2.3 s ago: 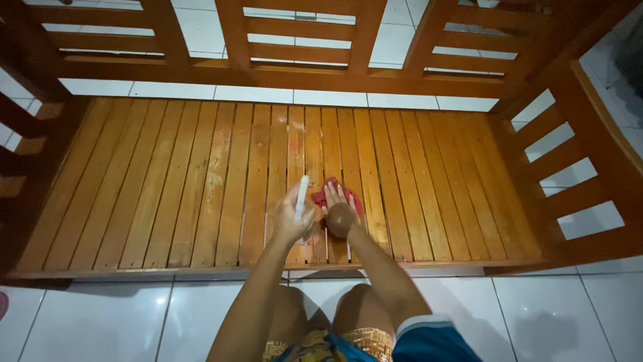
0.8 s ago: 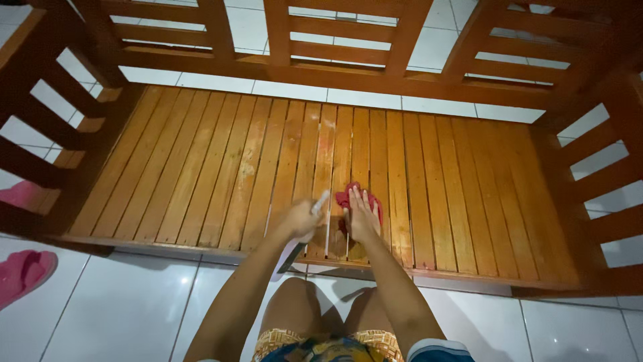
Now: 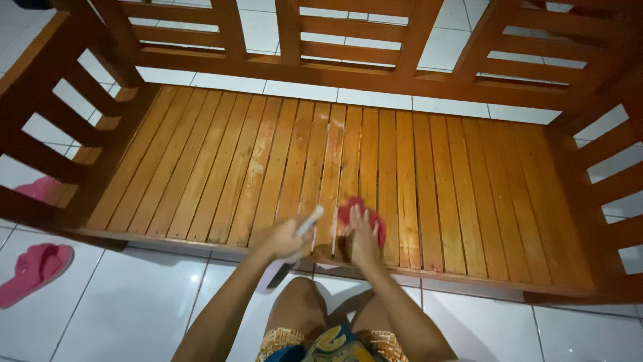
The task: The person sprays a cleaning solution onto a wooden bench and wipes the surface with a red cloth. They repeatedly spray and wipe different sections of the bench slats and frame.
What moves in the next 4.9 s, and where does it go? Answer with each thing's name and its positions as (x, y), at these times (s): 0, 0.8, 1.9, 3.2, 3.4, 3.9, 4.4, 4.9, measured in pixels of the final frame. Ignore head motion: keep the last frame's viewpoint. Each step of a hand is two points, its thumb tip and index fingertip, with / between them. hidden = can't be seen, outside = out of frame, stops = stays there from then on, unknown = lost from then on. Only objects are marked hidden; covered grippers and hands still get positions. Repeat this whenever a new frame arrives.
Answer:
red cloth: (361, 219) (357, 193) (366, 135) (374, 125) (369, 141) (371, 153) (368, 124) (373, 133)
spray bottle with white nozzle: (289, 251) (311, 185) (341, 143) (344, 143) (344, 143) (347, 143) (348, 141) (361, 136)
left hand: (313, 232)/(315, 223) (320, 175)/(315, 154) (347, 139)/(347, 119) (348, 141)/(350, 120) (349, 142)/(349, 121) (358, 135)/(352, 118) (353, 139)/(352, 115) (367, 132)/(365, 111)
right hand: (353, 229)/(354, 205) (341, 202)/(350, 184) (352, 138)/(362, 122) (360, 125)/(370, 111) (354, 145)/(364, 131) (350, 162)/(362, 142) (355, 124)/(363, 111) (358, 149)/(365, 128)

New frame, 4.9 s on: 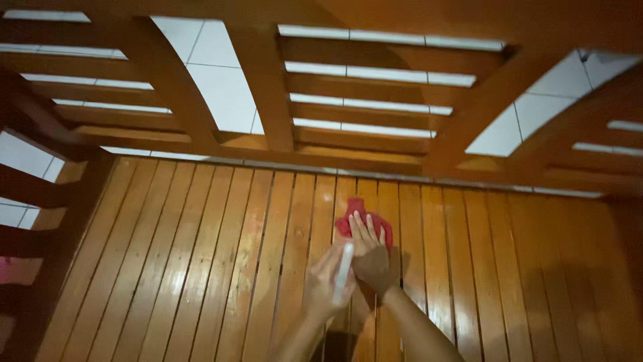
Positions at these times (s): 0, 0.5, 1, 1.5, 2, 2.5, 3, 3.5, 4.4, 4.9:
red cloth: (363, 224) (364, 197) (364, 202) (362, 200) (355, 196) (347, 204) (333, 254) (329, 347) (337, 337) (341, 250)
spray bottle with white nozzle: (340, 282) (357, 281) (358, 282) (325, 276) (295, 293) outside outside outside (266, 315) (273, 306)
left hand: (349, 271)/(345, 242) (362, 275)/(363, 247) (371, 269)/(362, 246) (342, 270)/(337, 242) (321, 282)/(318, 258) (284, 353)/(282, 336) outside outside/(254, 355) (275, 298)/(270, 274) (282, 294)/(276, 268)
right hand: (343, 246)/(353, 217) (347, 196)/(354, 178) (347, 201)/(356, 183) (348, 205)/(351, 183) (343, 199)/(349, 178) (333, 210)/(339, 188) (318, 263)/(325, 238) outside/(316, 335) (318, 349)/(321, 317) (315, 253)/(330, 224)

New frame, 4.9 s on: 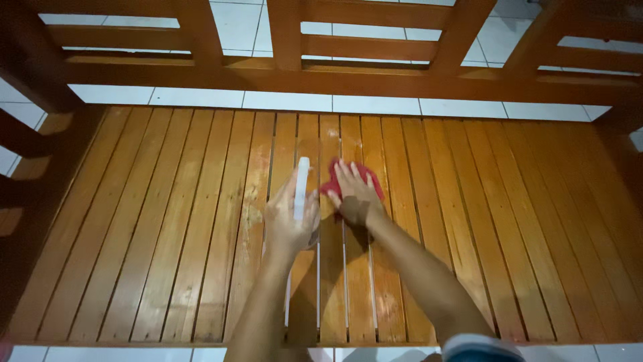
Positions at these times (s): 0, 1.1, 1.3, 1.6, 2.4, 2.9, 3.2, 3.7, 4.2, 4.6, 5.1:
red cloth: (353, 184) (353, 241) (351, 215) (354, 166) (348, 138) (343, 149) (343, 136) (356, 134) (360, 149) (361, 154) (357, 184)
spray bottle with white nozzle: (304, 205) (308, 207) (307, 207) (309, 209) (312, 203) (310, 197) (311, 195) (309, 194) (313, 187) (311, 204) (259, 311)
left hand: (313, 189)/(304, 163) (317, 187)/(313, 163) (319, 185)/(310, 165) (320, 192)/(308, 162) (320, 193)/(315, 163) (321, 185)/(316, 159) (323, 188)/(316, 159) (320, 184)/(310, 153) (326, 180)/(315, 148) (327, 183)/(324, 157) (317, 301)/(323, 281)
right hand: (327, 190)/(338, 161) (336, 250)/(331, 220) (335, 222)/(335, 196) (338, 171)/(341, 149) (331, 141)/(330, 120) (328, 154)/(322, 133) (327, 142)/(327, 121) (341, 138)/(345, 118) (350, 152)/(345, 132) (348, 162)/(347, 140) (346, 195)/(342, 170)

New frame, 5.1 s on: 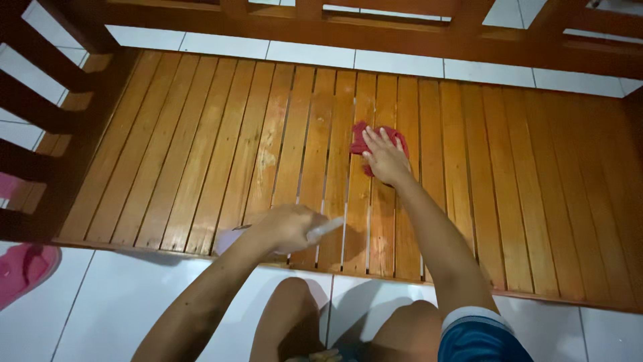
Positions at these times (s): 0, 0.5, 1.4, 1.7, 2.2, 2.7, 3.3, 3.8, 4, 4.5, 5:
red cloth: (378, 147) (381, 189) (347, 153) (339, 213) (351, 167) (355, 159) (355, 147) (351, 144) (354, 151) (358, 120) (394, 100)
spray bottle with white nozzle: (273, 236) (259, 249) (290, 183) (295, 176) (302, 173) (309, 161) (311, 153) (311, 140) (315, 140) (327, 137) (314, 134)
left hand: (324, 236)/(332, 222) (312, 257)/(312, 254) (311, 174)/(304, 146) (309, 162)/(304, 139) (311, 154)/(311, 138) (319, 144)/(319, 118) (317, 136)/(321, 112) (314, 114)/(316, 98) (317, 113)/(319, 96) (342, 100)/(342, 81) (358, 111)/(342, 115)
right hand: (365, 155)/(365, 132) (365, 200)/(365, 174) (330, 160)/(332, 136) (325, 235)/(313, 208) (352, 189)/(336, 153) (345, 173)/(335, 149) (341, 153)/(336, 131) (341, 162)/(332, 135) (341, 170)/(332, 145) (342, 130)/(336, 119) (380, 101)/(382, 82)

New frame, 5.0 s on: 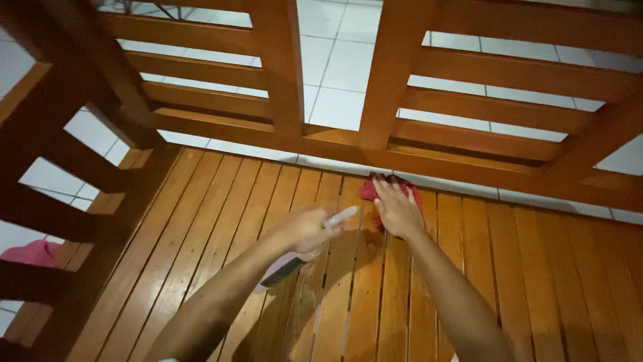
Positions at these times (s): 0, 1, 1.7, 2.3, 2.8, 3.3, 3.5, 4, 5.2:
red cloth: (392, 197) (369, 230) (365, 216) (371, 185) (350, 228) (350, 193) (336, 245) (346, 201) (365, 198)
spray bottle with white nozzle: (295, 253) (240, 298) (263, 253) (276, 246) (268, 251) (264, 254) (266, 244) (268, 247) (277, 268)
left hand: (345, 231)/(329, 228) (287, 284)/(290, 268) (274, 221)/(278, 196) (285, 223)/(292, 197) (277, 225)/(283, 201) (277, 221)/(283, 201) (274, 215)/(282, 198) (276, 224)/(286, 204) (302, 258)/(312, 239)
right hand: (377, 198)/(378, 177) (349, 236)/(352, 208) (345, 215)/(356, 192) (352, 189)/(358, 168) (333, 232)/(326, 208) (336, 199)/(334, 179) (324, 254)/(313, 230) (339, 203)/(331, 183) (353, 209)/(348, 194)

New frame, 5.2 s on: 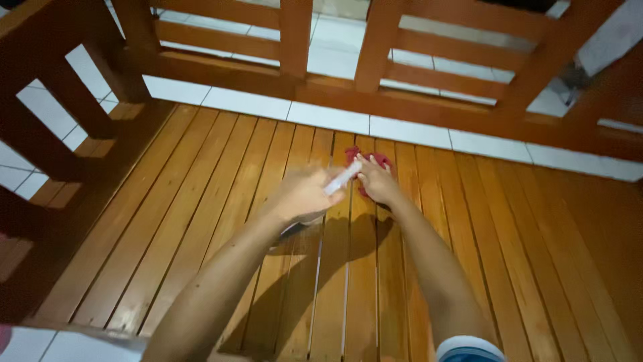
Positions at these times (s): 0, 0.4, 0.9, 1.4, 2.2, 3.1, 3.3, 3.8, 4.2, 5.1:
red cloth: (370, 167) (372, 191) (373, 223) (359, 195) (355, 227) (339, 234) (343, 218) (346, 229) (342, 241) (352, 220)
spray bottle with white nozzle: (309, 207) (261, 275) (248, 275) (283, 200) (292, 194) (287, 197) (287, 196) (298, 193) (297, 194) (305, 199)
left hand: (337, 193)/(341, 181) (323, 273)/(324, 261) (321, 255)/(300, 269) (302, 168)/(303, 152) (302, 161)/(302, 142) (298, 169)/(299, 143) (298, 167)/(300, 142) (308, 164)/(309, 139) (307, 166)/(311, 144) (312, 173)/(317, 154)
right hand: (359, 176)/(353, 164) (365, 199)/(361, 181) (362, 237)/(356, 213) (338, 198)/(337, 176) (344, 235)/(335, 233) (334, 246)/(322, 222) (340, 218)/(323, 208) (340, 247)/(335, 234) (338, 253)/(331, 251) (333, 222)/(340, 198)

